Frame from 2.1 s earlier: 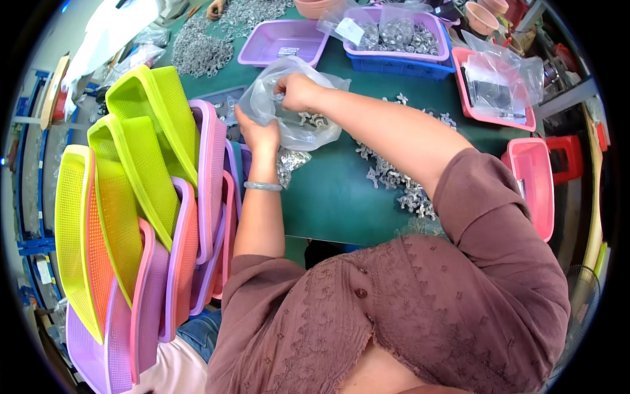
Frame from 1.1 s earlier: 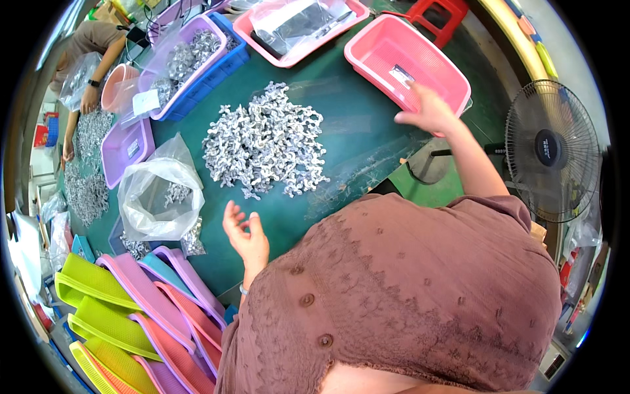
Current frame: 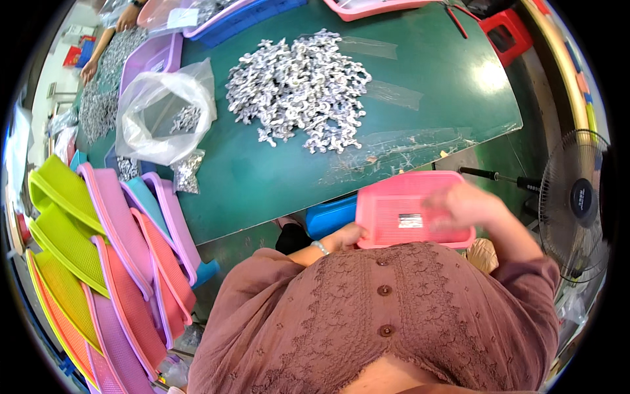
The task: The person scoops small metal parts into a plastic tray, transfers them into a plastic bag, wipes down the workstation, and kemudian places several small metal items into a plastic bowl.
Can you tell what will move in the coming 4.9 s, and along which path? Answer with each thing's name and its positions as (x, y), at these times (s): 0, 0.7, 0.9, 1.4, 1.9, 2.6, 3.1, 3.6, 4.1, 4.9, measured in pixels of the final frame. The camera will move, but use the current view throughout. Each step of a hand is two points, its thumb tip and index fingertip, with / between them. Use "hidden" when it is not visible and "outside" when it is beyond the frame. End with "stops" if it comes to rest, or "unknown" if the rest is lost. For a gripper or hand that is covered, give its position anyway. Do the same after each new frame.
pink plastic tray: (413, 211) (354, 212) (353, 213) (353, 215) (354, 212) (356, 211) (355, 211) (351, 220) (340, 224) (320, 226)
pile of small metal parts: (299, 91) (299, 91) (299, 91) (299, 91) (299, 91) (299, 91) (313, 122) (341, 199) (336, 213) (320, 217)
tiny clear packet of metal pieces: hidden hidden hidden (305, 66) (403, 64) (396, 53) stops
left hand: (372, 237)/(379, 231) (322, 233)/(324, 218) (321, 233)/(323, 216) (319, 235)/(320, 216) (317, 236)/(318, 215) (316, 232)/(316, 214) (313, 230)/(315, 209) (310, 235)/(313, 212) (304, 244)/(306, 224) (291, 251)/(292, 230)
right hand: (438, 224)/(430, 207) (318, 63)/(303, 55) (327, 57)/(315, 51) (303, 68)/(296, 63) (408, 62)/(397, 55) (317, 57)/(315, 39) (336, 98)/(333, 76) (341, 192)/(335, 171) (361, 195)/(359, 175) (276, 74)/(284, 55)

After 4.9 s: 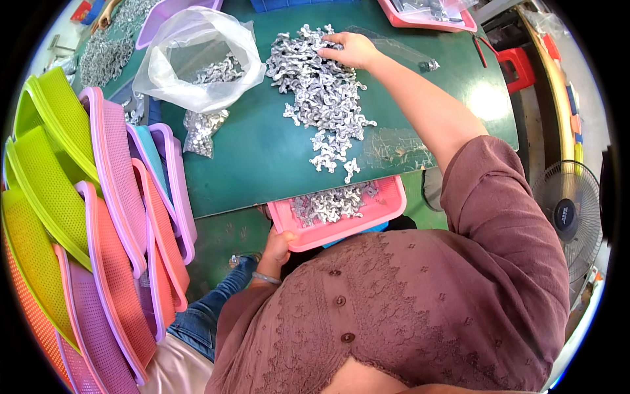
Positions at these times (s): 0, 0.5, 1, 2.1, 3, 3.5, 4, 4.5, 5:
large clear plastic bag: (200, 59) (200, 59) (200, 59) (200, 59) (200, 59) (200, 59) (200, 59) (200, 59) (187, 58)
pink plastic tray: (337, 211) (337, 211) (328, 214) (330, 220) (331, 216) (407, 212) (466, 225) (378, 50) outside
pile of small metal parts: (330, 204) (326, 159) (319, 198) (325, 208) (331, 209) (401, 212) (459, 226) (372, 52) outside
smaller pile of metal parts: (307, 79) (303, 93) stops
left hand: (294, 236)/(295, 215) (290, 231)/(293, 213) (287, 232)/(290, 214) (285, 235)/(289, 218) (290, 239)/(295, 224) (363, 229)/(369, 215) (406, 243)/(421, 224) (199, 94)/(225, 94) (193, 67)/(190, 65)
right hand: (321, 55)/(327, 41) (345, 120)/(346, 103) (356, 213)/(348, 197) (345, 190)/(342, 161) (376, 212)/(377, 193) (446, 220)/(437, 214) (510, 254)/(499, 233) (513, 101)/(481, 65) outside

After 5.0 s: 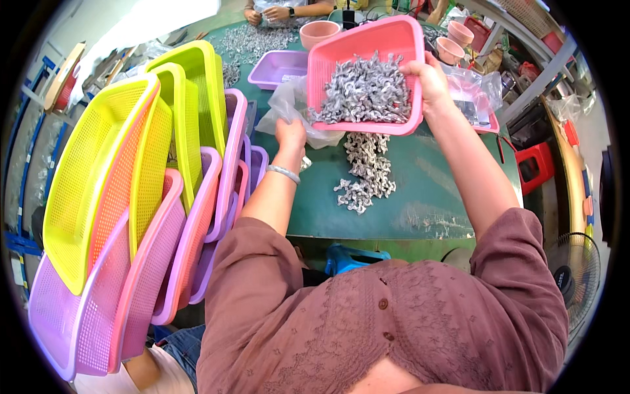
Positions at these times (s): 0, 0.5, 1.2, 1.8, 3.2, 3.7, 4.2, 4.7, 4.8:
large clear plastic bag: (293, 111) (302, 126) (308, 132) (306, 133) (304, 117) (308, 121) stops
pink plastic tray: (365, 79) (345, 76) (331, 68) (315, 66) (402, 83) (352, 219) (267, 315) (306, 290) (325, 280)
pile of small metal parts: (364, 92) (344, 90) (328, 93) (315, 95) hidden hidden hidden hidden hidden
left hand: (295, 120)/(292, 117) (288, 99)/(259, 90) (288, 103)/(285, 99) (287, 92)/(277, 80) (293, 95)/(279, 80) (286, 252)/(285, 238) (246, 363)/(240, 346) (276, 320)/(278, 313) (291, 299)/(292, 290)
right hand: (402, 67)/(413, 50) (374, 66)/(390, 42) (348, 63)/(360, 33) (325, 63)/(334, 28) (454, 77)/(453, 42) (412, 196)/(402, 176) (356, 130)/(353, 116) (357, 140)/(354, 131) (358, 145)/(355, 136)

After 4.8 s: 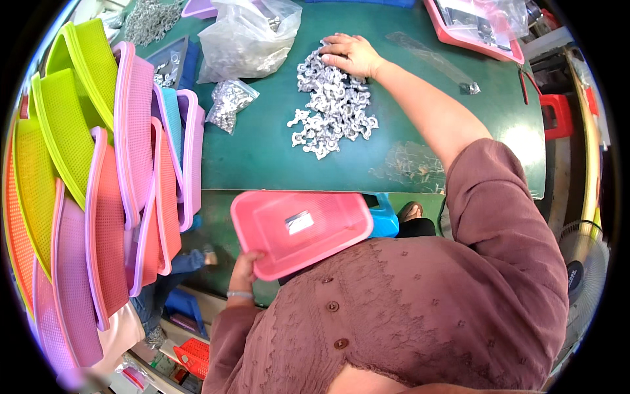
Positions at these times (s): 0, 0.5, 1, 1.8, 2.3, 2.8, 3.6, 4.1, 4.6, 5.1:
large clear plastic bag: (249, 39) (249, 39) (249, 39) (249, 39) (249, 39) (249, 39) (260, 32) (260, 46) (261, 59) (262, 62)
pink plastic tray: (300, 230) (336, 219) (332, 223) (323, 224) (275, 243) (246, 258) (466, 87) outside outside outside
smaller pile of metal parts: (333, 102) (326, 165) (327, 213) (319, 214) (272, 239) (245, 264) (459, 88) outside outside outside
left hand: (261, 257)/(264, 244) (283, 227)/(290, 208) (280, 237)/(287, 216) (274, 240)/(282, 222) (237, 281)/(243, 271) (223, 319)/(223, 303) (248, 12)/(237, 16) (227, 31)/(216, 51) (244, 34)/(220, 8) (241, 27)/(212, 3)
right hand: (324, 61)/(322, 51) (331, 145)/(332, 124) (303, 120)/(299, 93) (370, 232)/(369, 216) (315, 218)/(310, 222) (283, 240)/(265, 210) (532, 157)/(523, 123) (502, 7)/outside outside outside

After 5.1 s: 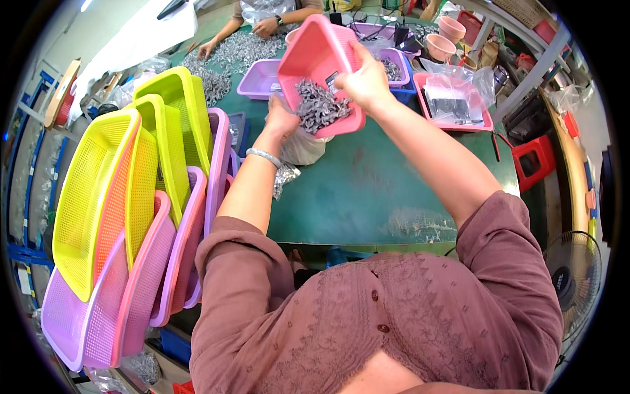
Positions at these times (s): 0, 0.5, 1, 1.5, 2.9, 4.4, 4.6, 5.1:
large clear plastic bag: (303, 147) (298, 145) (297, 145) (297, 138) (299, 123) (308, 129) (299, 126) (306, 100)
pink plastic tray: (321, 76) (302, 73) (294, 74) (289, 70) (495, 194) (504, 192) stops
smaller pile of metal parts: (320, 105) (304, 105) (294, 110) (297, 109) hidden hidden hidden hidden
small silver metal part: hidden hidden hidden (325, 179) (350, 196) hidden hidden hidden
left hand: (292, 118)/(270, 93) (283, 112)/(265, 87) (279, 111)/(259, 89) (278, 110)/(256, 93) (339, 199)/(338, 183) (299, 108)/(294, 98) (275, 96)/(270, 86) (257, 59)/(255, 54)
right hand: (341, 81)/(355, 44) (320, 80)/(325, 40) (323, 90)/(308, 45) (334, 96)/(314, 49) (507, 228)/(505, 222) (340, 155)/(337, 131) (328, 148)/(332, 138) (346, 77)/(349, 81)

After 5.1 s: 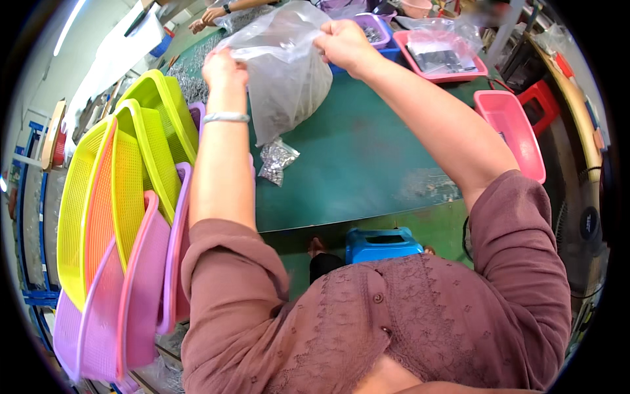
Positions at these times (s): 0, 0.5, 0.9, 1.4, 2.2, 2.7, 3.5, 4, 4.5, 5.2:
large clear plastic bag: (283, 74) (393, 133) (392, 170) (380, 182) (346, 340) outside outside outside outside hidden
left hand: (228, 47)/(225, 43) (282, 41)/(294, 35) (314, 137)/(317, 137) (312, 137)/(315, 134) (301, 360)/(282, 342) outside unknown
right hand: (317, 41)/(321, 45) (420, 9)/(424, 17) (446, 120)/(460, 131) (419, 182)/(394, 145) (325, 235)/(320, 240) outside (173, 375)/(171, 372) (173, 357)/(171, 352) (179, 324)/(178, 318) (191, 278)/(198, 276)

